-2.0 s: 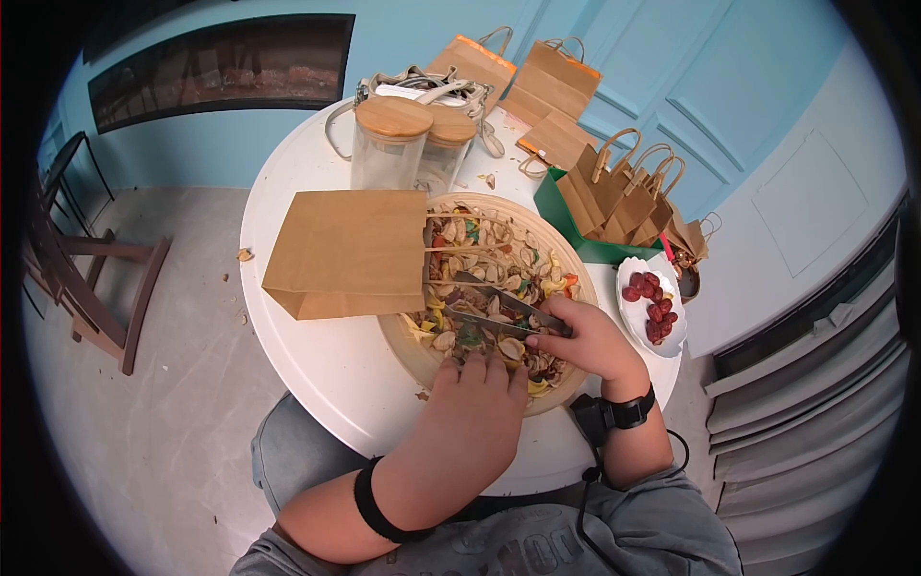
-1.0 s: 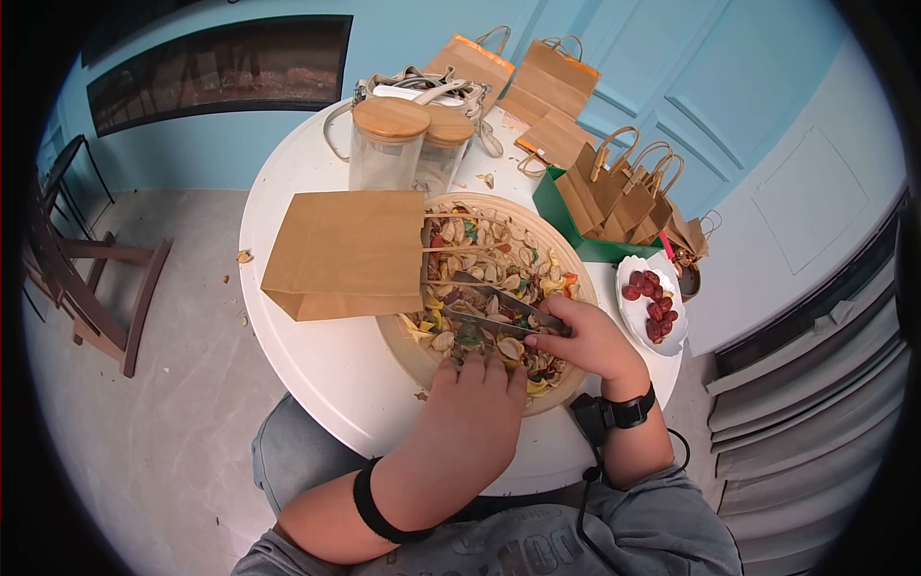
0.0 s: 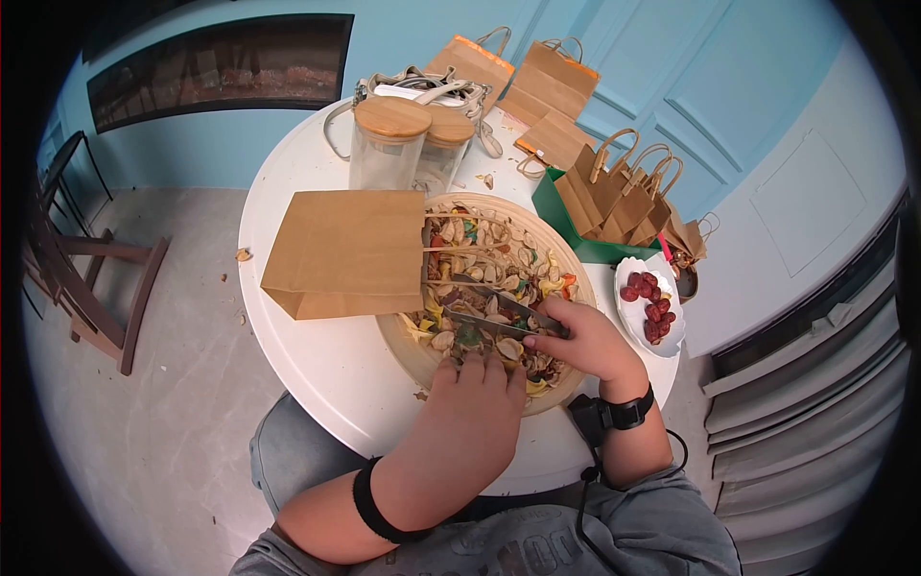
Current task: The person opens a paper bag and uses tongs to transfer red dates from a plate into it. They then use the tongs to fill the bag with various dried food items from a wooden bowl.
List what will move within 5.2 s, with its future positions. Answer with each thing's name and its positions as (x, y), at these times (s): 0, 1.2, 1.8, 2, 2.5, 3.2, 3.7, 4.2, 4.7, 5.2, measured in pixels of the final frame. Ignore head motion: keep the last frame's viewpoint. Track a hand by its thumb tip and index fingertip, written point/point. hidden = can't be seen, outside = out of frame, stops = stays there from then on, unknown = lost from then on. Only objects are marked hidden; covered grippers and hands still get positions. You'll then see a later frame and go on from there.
left hand: (501, 411)/(510, 368) (504, 415)/(515, 370) (504, 413)/(517, 370) (504, 414)/(518, 370) (503, 416)/(516, 370) (509, 415)/(515, 369) (511, 418)/(515, 370) (516, 421)/(517, 371) (521, 427)/(518, 375) (529, 436)/(526, 379)

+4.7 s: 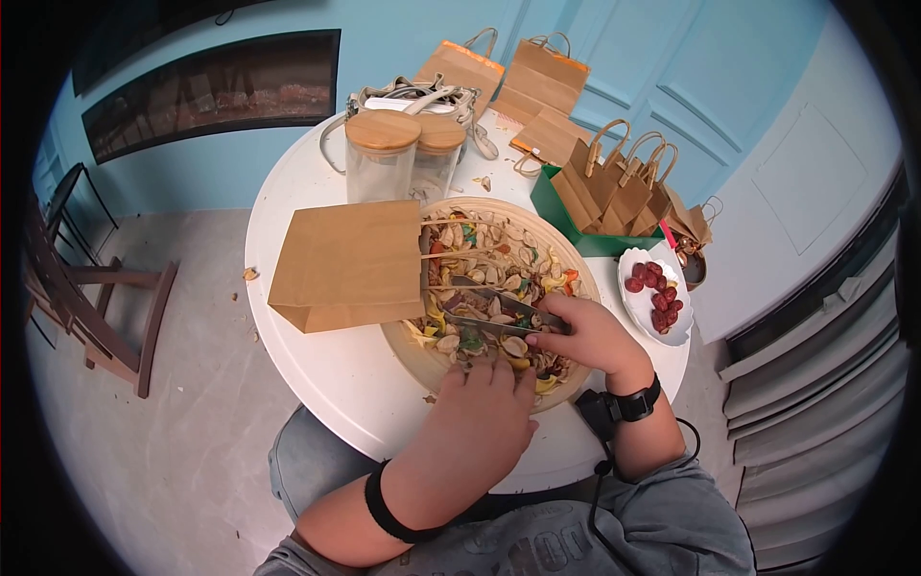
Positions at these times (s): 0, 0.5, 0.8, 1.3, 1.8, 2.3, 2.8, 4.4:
left hand: (529, 424)/(523, 374) (537, 433)/(531, 377) (545, 437)/(538, 383) (539, 436)/(536, 384) (533, 435)/(532, 385) stops

